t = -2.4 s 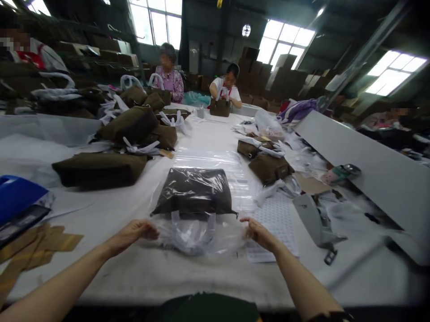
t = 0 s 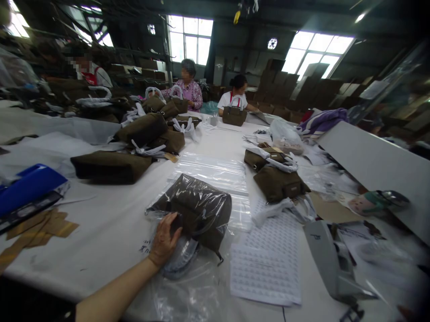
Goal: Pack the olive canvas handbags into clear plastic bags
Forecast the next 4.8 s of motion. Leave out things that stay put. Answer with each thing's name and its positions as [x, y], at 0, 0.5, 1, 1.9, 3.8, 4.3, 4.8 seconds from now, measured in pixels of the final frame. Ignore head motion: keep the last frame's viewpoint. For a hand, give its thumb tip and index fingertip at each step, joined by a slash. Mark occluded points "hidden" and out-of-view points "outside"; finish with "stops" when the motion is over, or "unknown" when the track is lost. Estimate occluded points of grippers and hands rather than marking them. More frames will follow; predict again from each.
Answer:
left hand: [179, 227]/[177, 214] [178, 228]/[174, 213] [178, 231]/[177, 217] [155, 280]/[164, 266] unknown

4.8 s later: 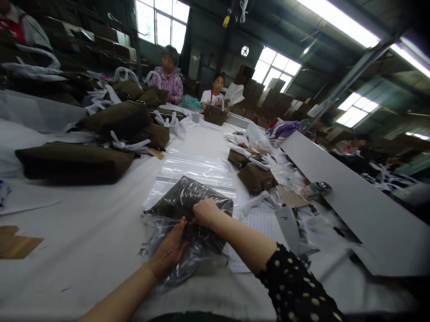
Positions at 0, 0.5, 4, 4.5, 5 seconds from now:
olive handbag with wrapped handles: [75, 163] [75, 163] outside [89, 193] [169, 215]
left hand: [187, 242]/[185, 222] [148, 232]/[147, 235] unknown

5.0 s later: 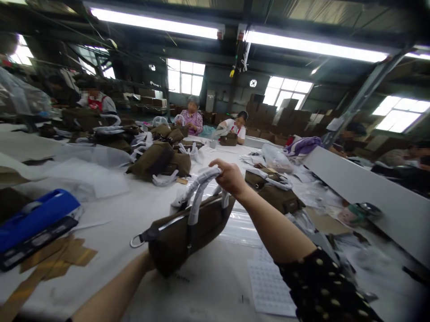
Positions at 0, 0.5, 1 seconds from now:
olive handbag with wrapped handles: [190, 231] [210, 263] [206, 257]
left hand: [168, 224]/[174, 231] [196, 251]/[202, 245] [186, 241]/[173, 223]
right hand: [216, 173]/[209, 169] outside [219, 267]/[231, 239]

